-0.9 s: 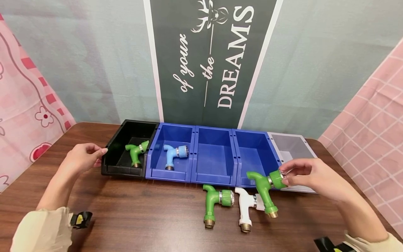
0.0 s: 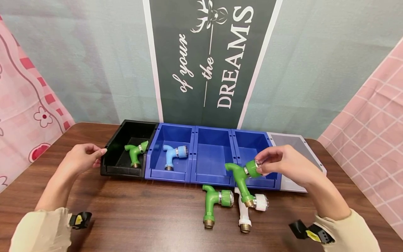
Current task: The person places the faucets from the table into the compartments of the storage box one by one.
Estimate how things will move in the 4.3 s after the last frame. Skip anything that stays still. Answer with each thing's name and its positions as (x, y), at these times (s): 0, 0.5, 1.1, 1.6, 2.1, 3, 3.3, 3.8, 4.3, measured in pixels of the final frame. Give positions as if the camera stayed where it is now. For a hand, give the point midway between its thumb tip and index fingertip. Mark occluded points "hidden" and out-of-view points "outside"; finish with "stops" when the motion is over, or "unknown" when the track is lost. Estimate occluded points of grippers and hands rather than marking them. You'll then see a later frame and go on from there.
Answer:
green plastic faucet: (241, 175) (232, 166) (225, 160) (217, 152) (213, 146) (209, 151) (207, 153) stops
right hand: (262, 168) (252, 161) (244, 152) (236, 143) (229, 138) (221, 143) (219, 146) (217, 149) (220, 145)

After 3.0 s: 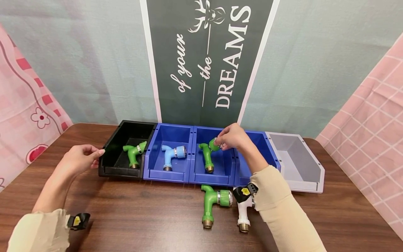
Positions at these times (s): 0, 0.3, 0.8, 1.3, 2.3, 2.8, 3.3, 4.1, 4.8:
right hand: (220, 143) (217, 146) (215, 149) (218, 145) (222, 144) (230, 146) (243, 152) (254, 168) (260, 180)

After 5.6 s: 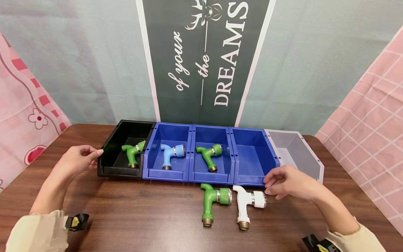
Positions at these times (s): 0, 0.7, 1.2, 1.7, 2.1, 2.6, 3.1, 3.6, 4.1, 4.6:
white plastic faucet: (244, 200) (244, 200) (244, 200) (244, 200) (244, 200) (244, 202) (247, 204) (250, 205) (254, 204) (259, 198)
right hand: (270, 191) (270, 198) (267, 201) (267, 201) (268, 201) (269, 201) (271, 199) (272, 198) (277, 197) (283, 190)

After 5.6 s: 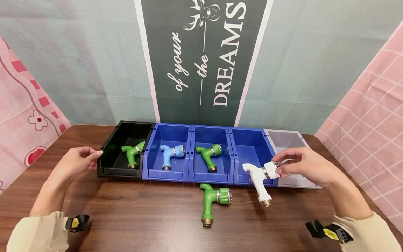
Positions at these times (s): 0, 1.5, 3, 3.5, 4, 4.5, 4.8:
white plastic faucet: (258, 176) (253, 152) (244, 155) stops
right hand: (281, 169) (274, 143) (258, 145) (256, 147) stops

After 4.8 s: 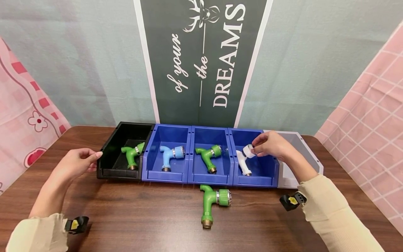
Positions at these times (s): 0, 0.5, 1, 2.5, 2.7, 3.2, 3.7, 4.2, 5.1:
right hand: (256, 150) (259, 149) (260, 148) (258, 163) (255, 166) (247, 177) (241, 188) (235, 196) (230, 199)

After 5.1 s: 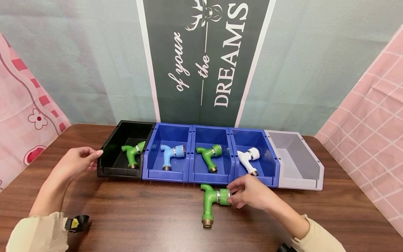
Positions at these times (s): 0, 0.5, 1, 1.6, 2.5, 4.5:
green plastic faucet: (210, 198) (210, 199) (211, 201) (214, 204) (221, 207) (257, 196)
right hand: (231, 199) (231, 200) (232, 201) (233, 199) (240, 200) (276, 185)

